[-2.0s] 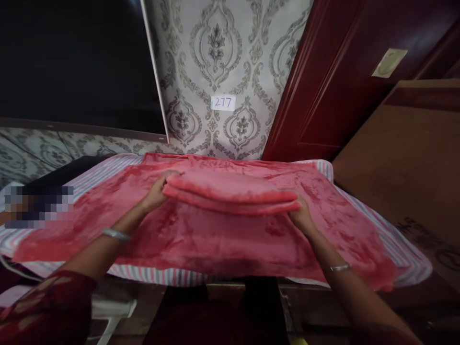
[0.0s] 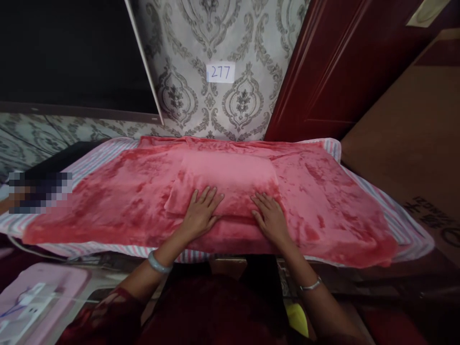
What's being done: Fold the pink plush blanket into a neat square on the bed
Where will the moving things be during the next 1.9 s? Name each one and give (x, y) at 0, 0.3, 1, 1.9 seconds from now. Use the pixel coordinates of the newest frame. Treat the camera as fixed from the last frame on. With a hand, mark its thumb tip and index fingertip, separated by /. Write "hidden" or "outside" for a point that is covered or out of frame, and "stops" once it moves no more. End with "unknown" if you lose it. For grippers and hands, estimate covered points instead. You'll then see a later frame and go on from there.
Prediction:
left hand: (219, 215)/(223, 196) (219, 217)/(224, 198) (199, 184)/(197, 172) (201, 158)/(200, 155)
right hand: (253, 210)/(250, 198) (254, 212)/(249, 198) (256, 187)/(255, 176) (251, 162)/(251, 161)

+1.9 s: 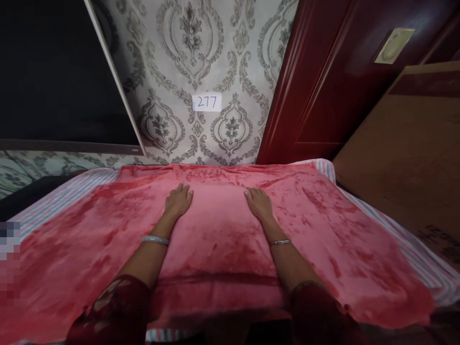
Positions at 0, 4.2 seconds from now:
small folded pink plush blanket: (218, 230) (217, 275)
left hand: (190, 191)/(189, 186) (130, 270)/(128, 265)
right hand: (246, 192)/(246, 189) (283, 329)/(286, 272)

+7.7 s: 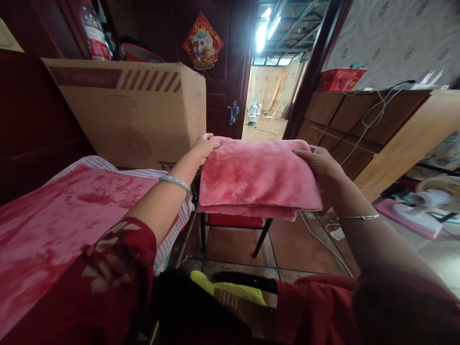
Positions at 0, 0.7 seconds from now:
left hand: (221, 148)/(217, 136) (221, 154)/(213, 145)

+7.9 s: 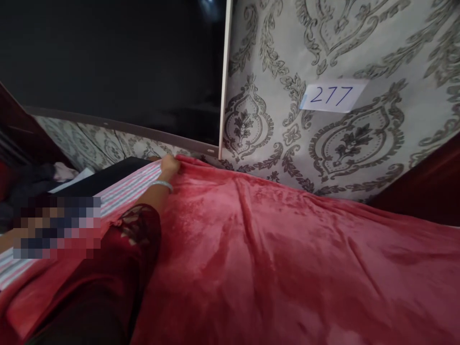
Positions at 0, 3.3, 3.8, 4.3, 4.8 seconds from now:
large pink plush blanket: (273, 264) (273, 286) (287, 304) (289, 303) (283, 265)
left hand: (177, 162)/(175, 161) (148, 183)/(141, 185) (167, 194)/(166, 185) (202, 210)/(201, 206) (384, 271)/(366, 242)

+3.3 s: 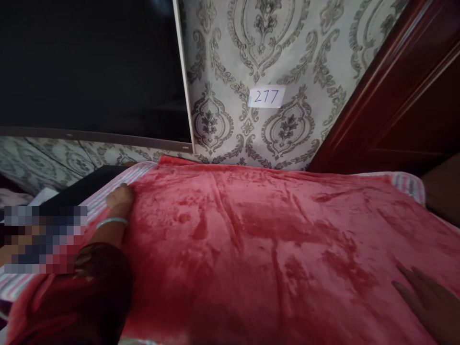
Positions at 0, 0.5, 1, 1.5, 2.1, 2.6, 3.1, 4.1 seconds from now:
large pink plush blanket: (252, 244) (256, 244) (258, 244) (253, 222) (253, 217) (239, 215) (247, 213) (248, 217)
left hand: (132, 187)/(125, 190) (154, 191)/(151, 185) (187, 198)/(186, 196) (310, 209)/(303, 195) (309, 210)/(304, 196) (309, 212)/(304, 198) (311, 214)/(307, 200) (313, 215)/(308, 201)

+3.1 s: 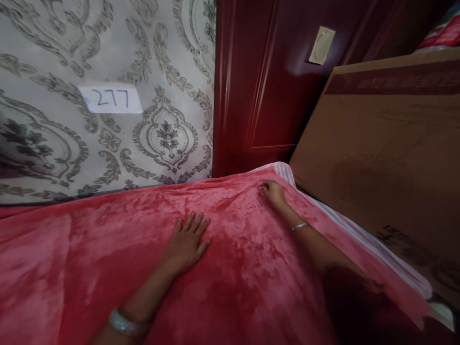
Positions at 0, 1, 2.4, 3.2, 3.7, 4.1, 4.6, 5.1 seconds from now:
large pink plush blanket: (144, 264) (152, 266) (144, 259) (147, 258) (104, 305) (125, 341) (131, 342) outside
left hand: (210, 239)/(209, 220) (211, 241)/(210, 222) (208, 240)/(209, 221) (206, 231)/(207, 215) outside/(168, 309) outside/(148, 344) outside outside
right hand: (264, 187)/(259, 187) (230, 181)/(227, 175) (274, 188)/(276, 184) (361, 257)/(362, 247) (359, 287)/(355, 267) (352, 304)/(344, 276) (349, 307)/(343, 277) unknown

